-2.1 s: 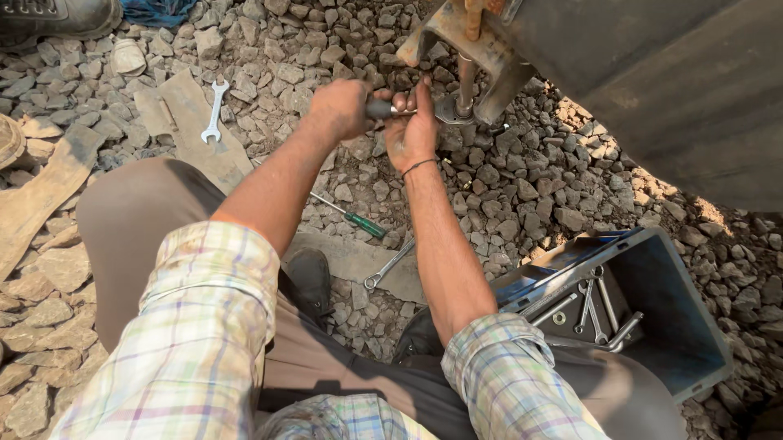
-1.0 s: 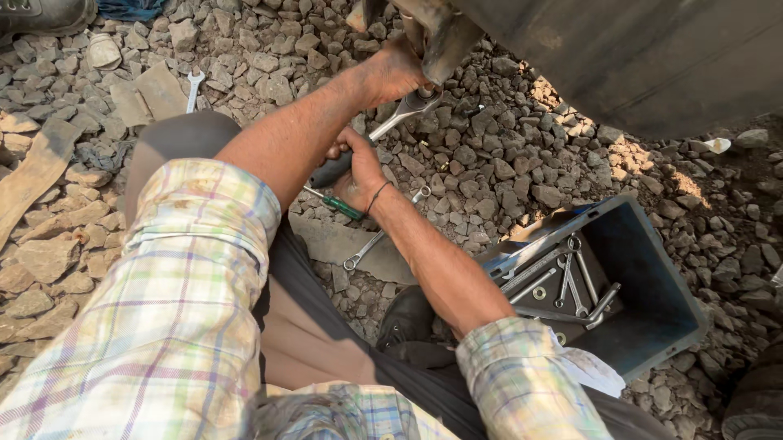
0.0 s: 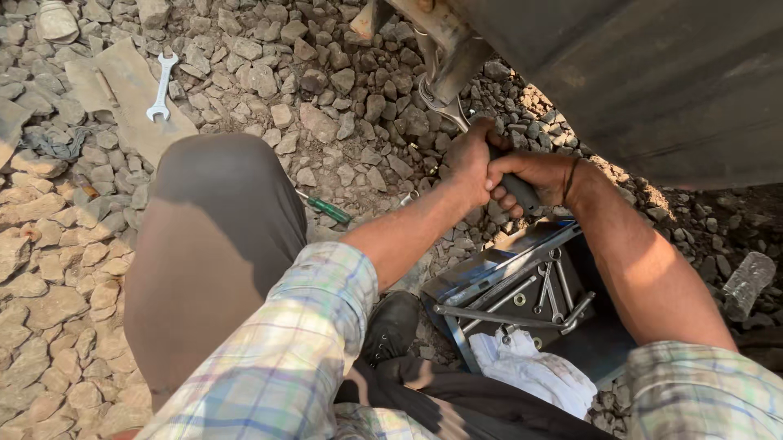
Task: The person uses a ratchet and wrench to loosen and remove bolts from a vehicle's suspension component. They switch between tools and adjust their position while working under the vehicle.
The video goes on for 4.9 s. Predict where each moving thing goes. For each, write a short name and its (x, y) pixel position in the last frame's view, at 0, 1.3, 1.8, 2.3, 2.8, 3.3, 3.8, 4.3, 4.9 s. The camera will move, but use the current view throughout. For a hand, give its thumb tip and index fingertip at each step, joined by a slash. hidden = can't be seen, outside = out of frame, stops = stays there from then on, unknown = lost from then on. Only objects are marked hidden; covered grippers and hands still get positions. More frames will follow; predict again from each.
ratchet with dark grip and socket extension: (480, 137) (460, 143) (500, 102) (469, 152) (499, 91) (481, 150) (519, 90) (501, 143) (506, 138)
left hand: (486, 122)/(493, 137) (461, 61)/(475, 69) (445, 69)/(456, 62) (460, 63)/(470, 71) (445, 60)/(454, 62) (465, 60)/(478, 62) (452, 56)/(461, 57) (477, 64)/(488, 67) (485, 53)/(494, 56)
right hand: (483, 185)/(487, 192) (516, 203)/(499, 198) (632, 108)/(610, 117) (519, 209)/(504, 214) (640, 109)/(630, 110) (552, 211)/(534, 208) (641, 123)/(622, 133) (594, 194)/(572, 195) (591, 185)/(576, 180)

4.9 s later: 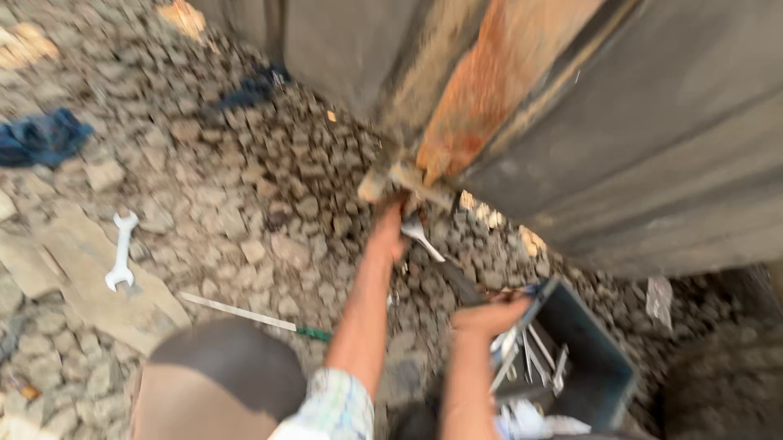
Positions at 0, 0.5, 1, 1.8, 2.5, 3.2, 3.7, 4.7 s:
ratchet with dark grip and socket extension: (440, 259) (434, 249) (451, 223) (431, 204) (433, 249) (420, 267) (432, 254) (438, 256)
left hand: (402, 194)/(410, 193) (388, 192)/(396, 187) (387, 191)/(394, 189) (377, 191)/(379, 191) (389, 190)/(396, 190) (399, 193)/(408, 191) (393, 189)/(395, 191) (409, 193)/(415, 192)
right hand: (521, 285)/(508, 281) (526, 263)/(506, 266) (542, 224)/(530, 226) (530, 201)/(518, 211) (515, 268)/(496, 270) (490, 293)/(476, 299) (520, 280)/(496, 278) (442, 275)/(460, 273)

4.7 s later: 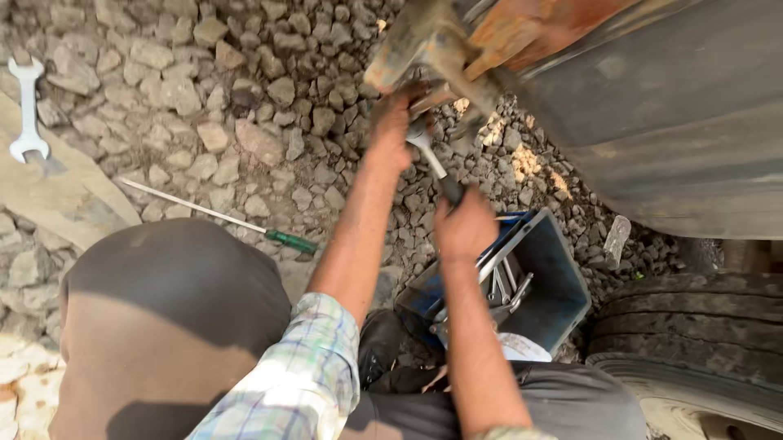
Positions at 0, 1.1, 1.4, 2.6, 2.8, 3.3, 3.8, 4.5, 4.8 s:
ratchet with dark grip and socket extension: (440, 172) (439, 166) (442, 180) (459, 126) (449, 124) (434, 186) (443, 167) (426, 181) (437, 188)
left hand: (422, 83)/(429, 84) (415, 88)/(422, 87) (429, 91)/(438, 94) (381, 92)/(382, 93) (379, 86)/(384, 88) (419, 96)/(428, 101) (404, 96)/(403, 96) (399, 93)/(409, 105) (410, 94)/(416, 110)
right hand: (439, 195)/(460, 196) (430, 194)/(447, 183) (430, 217)/(449, 206) (475, 133)/(484, 125) (460, 139)/(476, 127) (437, 214)/(457, 201) (450, 184)/(464, 176) (424, 210)/(444, 199) (436, 216)/(456, 207)

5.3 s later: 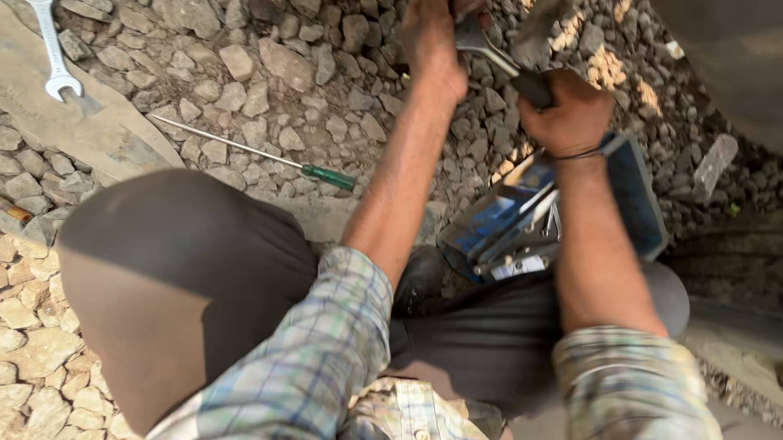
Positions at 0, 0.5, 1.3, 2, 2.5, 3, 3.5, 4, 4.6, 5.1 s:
ratchet with dark grip and socket extension: (513, 72) (517, 97) (533, 104) (526, 112) (537, 170) (609, 228) (602, 221) stops
long silver ring spanner: (355, 207) (355, 207) (355, 207) (355, 207) (355, 207) (355, 207) (442, 182) (436, 147) (474, 100) (496, 105)
left hand: outside outside outside outside (509, 29)/(516, 45) outside unknown
right hand: (525, 94)/(541, 84) (508, 135)/(533, 122) (548, 145)/(577, 127) (537, 153)/(553, 139) (529, 209)/(534, 222) (616, 208)/(610, 212) (401, 155)/(416, 158) (401, 119)/(398, 125) (449, 57)/(435, 21) (468, 77)/(491, 5)

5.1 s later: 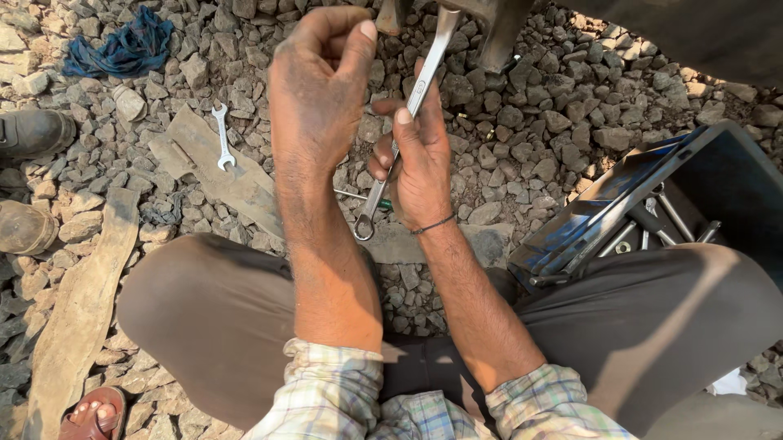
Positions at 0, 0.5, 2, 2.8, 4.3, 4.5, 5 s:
long silver ring spanner: (407, 120) (465, 141) (409, 100) (416, 96) (413, 90) (387, 84) (417, 140)
left hand: (368, 20)/(366, 18) (483, 132)/(477, 115) (441, 92)/(436, 118) (444, 95)/(432, 95) (439, 94)/(426, 96) (426, 83)/(411, 75) (414, 111)/(396, 136)
right hand: (405, 108)/(426, 61) (425, 142)/(408, 156) (381, 123)/(368, 125) (358, 155)/(352, 149) (347, 153)/(349, 134) (316, 147)/(319, 122) (378, 125)/(358, 132)

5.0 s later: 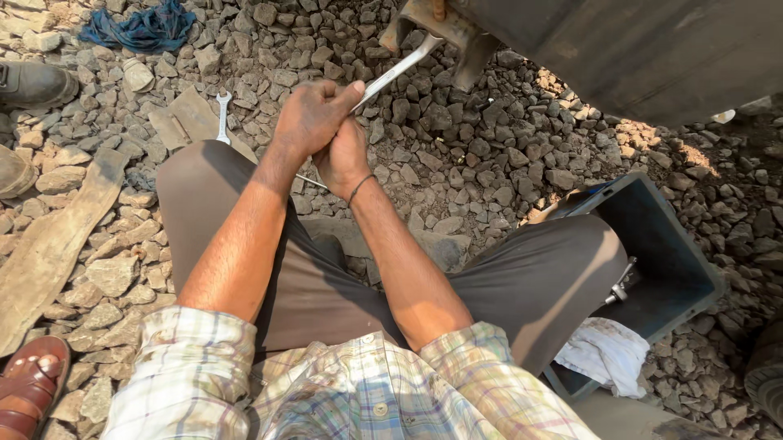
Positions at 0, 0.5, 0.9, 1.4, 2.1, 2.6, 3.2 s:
long silver ring spanner: (357, 100) (357, 105) (368, 107) (337, 164) (390, 130) (544, 191) (514, 243)
green-handled screwdriver: (312, 182) (312, 182) (312, 182) (312, 182) (377, 119) (554, 179) (536, 199)
silver open-end wrench: (224, 119) (224, 119) (224, 119) (224, 119) (224, 119) (307, 148) (406, 184)
left hand: (362, 86)/(348, 109) (354, 93)/(342, 123) (371, 100)/(361, 132) (267, 100)/(267, 124) (234, 137)/(223, 130) (255, 130)/(248, 136) (326, 189)/(325, 199)
right hand: (337, 102)/(320, 105) (332, 108)/(312, 117) (350, 129)/(331, 139) (341, 181)/(340, 179) (386, 147)/(384, 161) (573, 191)/(562, 186) (411, 163)/(395, 162)

